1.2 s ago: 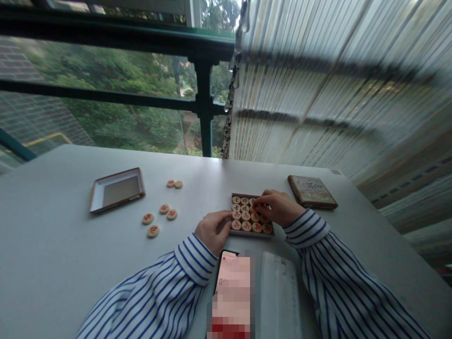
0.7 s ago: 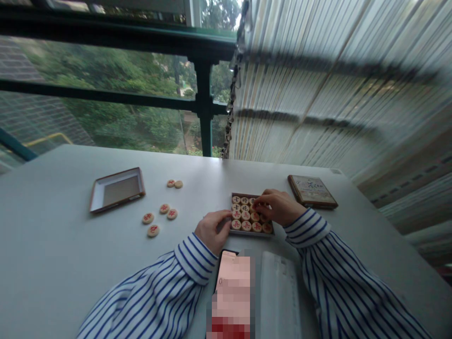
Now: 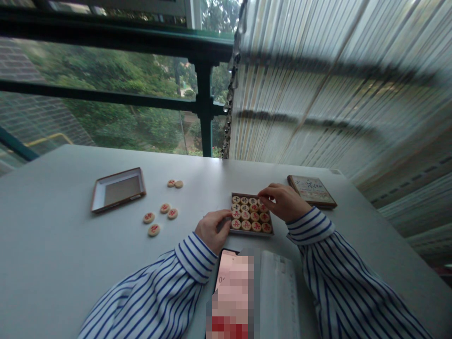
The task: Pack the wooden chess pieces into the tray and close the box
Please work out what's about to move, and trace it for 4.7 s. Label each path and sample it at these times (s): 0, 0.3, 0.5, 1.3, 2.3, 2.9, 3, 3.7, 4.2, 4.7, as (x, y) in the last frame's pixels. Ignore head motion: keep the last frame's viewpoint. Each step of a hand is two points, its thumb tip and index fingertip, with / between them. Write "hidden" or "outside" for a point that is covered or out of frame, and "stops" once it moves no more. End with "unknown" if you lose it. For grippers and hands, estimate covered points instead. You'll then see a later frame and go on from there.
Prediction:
left hand: (228, 222)/(233, 214) (229, 222)/(233, 213) (229, 222)/(233, 213) (229, 222)/(233, 213) (200, 217)/(201, 214) (152, 226)/(150, 220) (154, 227)/(151, 222) (159, 231)/(157, 223) stops
right hand: (261, 198)/(258, 198) (258, 206)/(253, 203) (258, 208)/(253, 206) (260, 203)/(255, 199) (252, 202)/(245, 200) (219, 215)/(213, 215) (212, 218)/(206, 218) (182, 235)/(178, 233) (183, 239)/(179, 236) (185, 238)/(180, 234)

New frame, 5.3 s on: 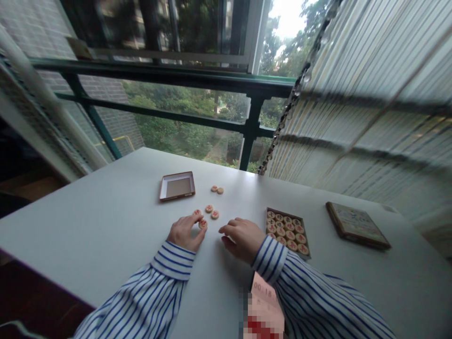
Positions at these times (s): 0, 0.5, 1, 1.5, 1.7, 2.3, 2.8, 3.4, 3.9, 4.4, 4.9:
round wooden chess piece with red character: (203, 224) (207, 223) (219, 220) (236, 219) (243, 218) (256, 212) (264, 208) (265, 212) (267, 214) (268, 214) (270, 217)
left hand: (203, 225)/(203, 217) (208, 224)/(208, 217) (220, 222)/(220, 214) (237, 220)/(237, 212) (243, 220)/(243, 212) (257, 215)/(257, 206) (266, 212)/(265, 203) (267, 216)/(265, 207) (267, 219)/(265, 209) (269, 219)/(267, 209) (271, 222)/(270, 212)
right hand: (225, 238)/(220, 234) (234, 236)/(229, 232) (249, 231)/(243, 227) (264, 224)/(256, 219) (267, 222)/(260, 217) (271, 219)/(264, 214) (277, 214)/(271, 209) (280, 209)/(275, 206) (277, 211)/(273, 210) (273, 214)/(269, 213) (272, 216)/(267, 215)

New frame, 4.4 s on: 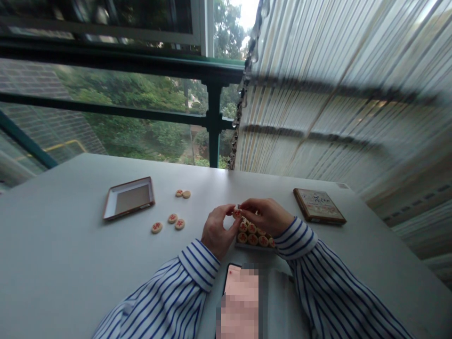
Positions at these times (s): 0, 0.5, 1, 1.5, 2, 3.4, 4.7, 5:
round wooden chess piece with red character: (237, 214) (239, 216) (240, 215) (240, 216) (240, 214) (251, 211) stops
left hand: (238, 218)/(235, 207) (241, 221)/(238, 211) (239, 217)/(236, 212) (238, 216)/(236, 213) (235, 215)/(235, 213) (236, 221)/(237, 215) stops
right hand: (242, 213)/(239, 211) (240, 215)/(236, 214) (243, 215)/(236, 214) (240, 215)/(236, 215) (239, 221)/(235, 215) (251, 213)/(250, 210) (251, 218)/(249, 216) (251, 218)/(249, 217)

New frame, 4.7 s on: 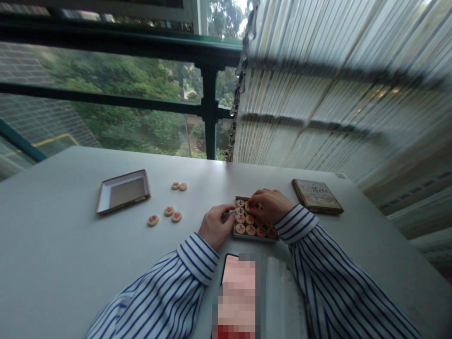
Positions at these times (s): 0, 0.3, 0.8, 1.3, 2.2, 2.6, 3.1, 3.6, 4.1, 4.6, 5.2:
right hand: (249, 209)/(247, 207) (249, 210)/(247, 208) (251, 208)/(247, 207) (251, 210)/(247, 208) (251, 211)/(248, 210) (251, 212)/(248, 207) (252, 212)/(248, 210) (251, 212)/(247, 208) (261, 194)/(255, 194) (259, 194)/(255, 194) (256, 196)/(253, 196)

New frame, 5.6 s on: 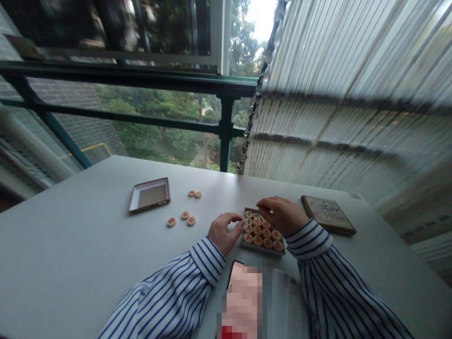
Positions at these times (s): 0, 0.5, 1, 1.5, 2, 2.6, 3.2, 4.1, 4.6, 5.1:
round wooden chess piece with red character: (191, 193) (191, 193) (191, 193) hidden hidden (191, 190) (187, 191) (194, 194) (195, 196) (199, 199)
left hand: (242, 222)/(243, 220) (206, 198)/(207, 193) (187, 199)/(188, 192) (187, 200)/(189, 195) (184, 199)/(189, 194) (183, 198)/(187, 191) (182, 190)/(186, 187) (194, 196)/(197, 192) (198, 199)/(199, 193) (200, 201)/(200, 196)
right hand: (262, 209)/(258, 208) (256, 207)/(252, 205) (222, 195)/(222, 193) (190, 193)/(196, 191) (191, 193)/(198, 195) (190, 191)/(193, 190) (187, 194)/(190, 194) (195, 199)/(196, 197) (196, 199)/(196, 201) (208, 201)/(205, 194)

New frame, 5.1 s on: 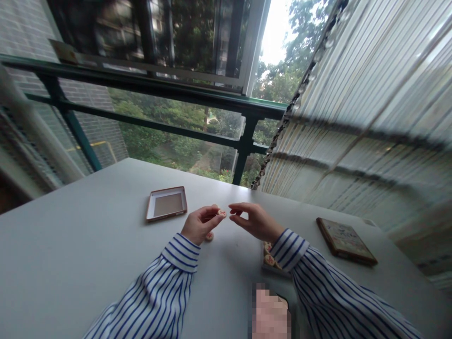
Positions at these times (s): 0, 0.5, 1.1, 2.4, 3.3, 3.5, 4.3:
round wooden chess piece with red character: (222, 214) (224, 215) (234, 221) (257, 220) (263, 230) stops
left hand: (224, 216)/(221, 210) (227, 219)/(222, 212) (235, 229)/(232, 217) (261, 224)/(256, 216) (266, 237)/(262, 228) stops
right hand: (232, 218)/(227, 209) (248, 221)/(242, 212) (269, 224)/(263, 216) (280, 224)/(273, 222) (269, 231)/(262, 228) stops

